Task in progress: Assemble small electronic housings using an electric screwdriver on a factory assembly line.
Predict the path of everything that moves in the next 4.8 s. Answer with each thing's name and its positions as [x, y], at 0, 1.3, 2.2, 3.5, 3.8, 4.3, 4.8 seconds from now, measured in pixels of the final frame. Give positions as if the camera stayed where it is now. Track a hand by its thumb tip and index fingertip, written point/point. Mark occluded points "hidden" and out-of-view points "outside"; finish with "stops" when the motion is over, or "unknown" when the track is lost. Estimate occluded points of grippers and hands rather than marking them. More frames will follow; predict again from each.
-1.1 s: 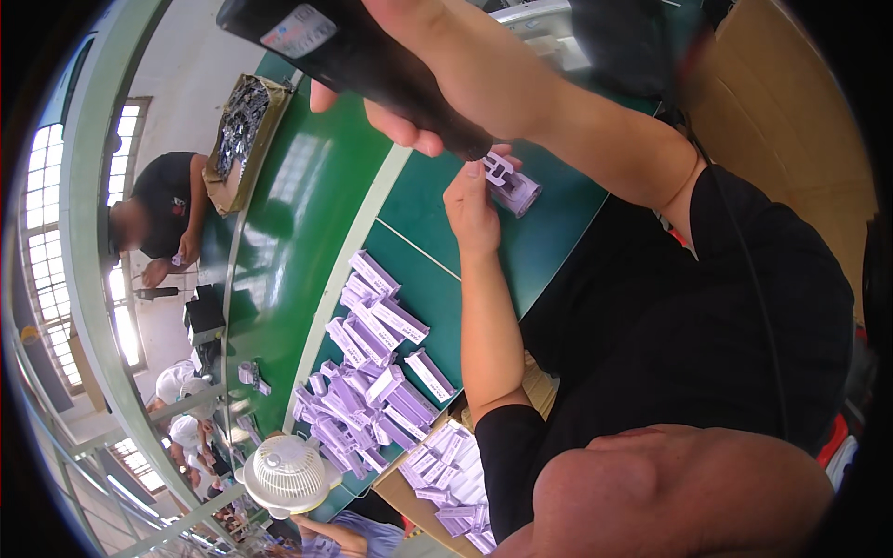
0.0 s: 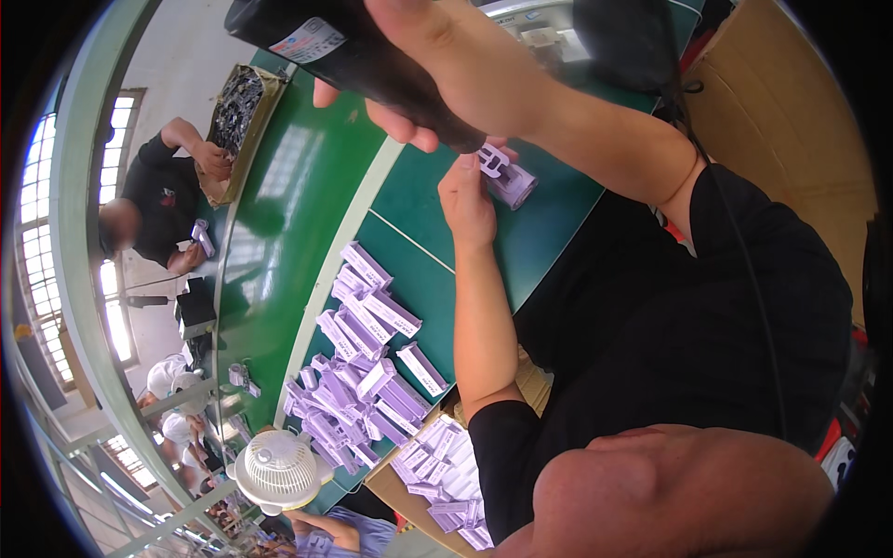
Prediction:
black electric screwdriver: [356, 59] [640, 1] stops
purple assembled housing with head: [505, 174] [505, 163] [368, 175] [306, 129] [306, 129] [306, 129] hidden
long purple housing shell: hidden hidden hidden [373, 211] [360, 218] [360, 213] [362, 192]
long purple housing shell: [370, 268] [370, 268] [370, 268] [393, 208] [376, 215] [389, 210] [395, 217]
purple head module with wires: hidden [426, 1] [426, 1] hidden hidden hidden [399, 112]
left hand: [464, 155]/[494, 138] [498, 149]/[501, 148] [362, 171]/[382, 168] [394, 208]/[358, 195] [371, 218]/[353, 229] [399, 217]/[377, 209] [372, 199]/[348, 190]

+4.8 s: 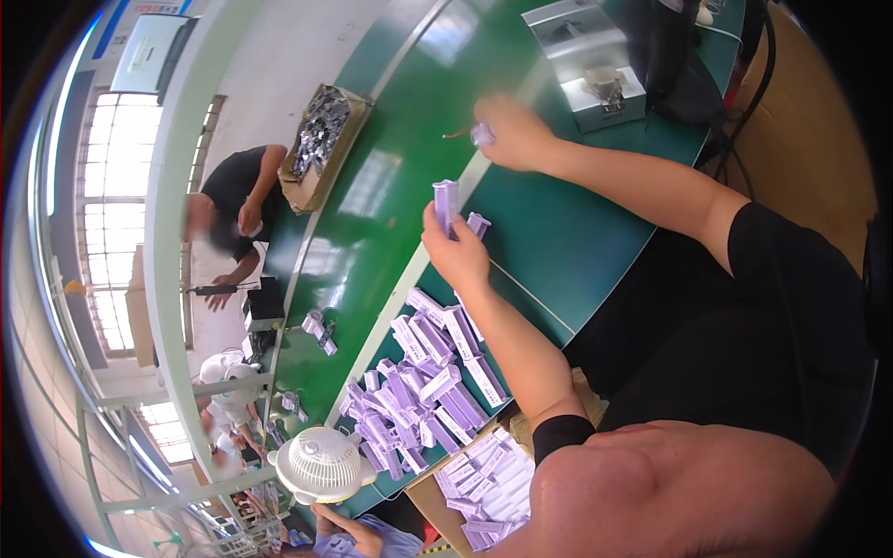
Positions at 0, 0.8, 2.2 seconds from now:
long purple housing shell: [446, 208] [518, 224] [573, 188]
purple head module with wires: [484, 135] [598, 162] [636, 146]
left hand: [455, 214]/[433, 205] [517, 235]/[507, 216] [572, 201]/[562, 164]
right hand: [490, 137]/[487, 117] [588, 198]/[579, 190] [601, 215]/[585, 171]

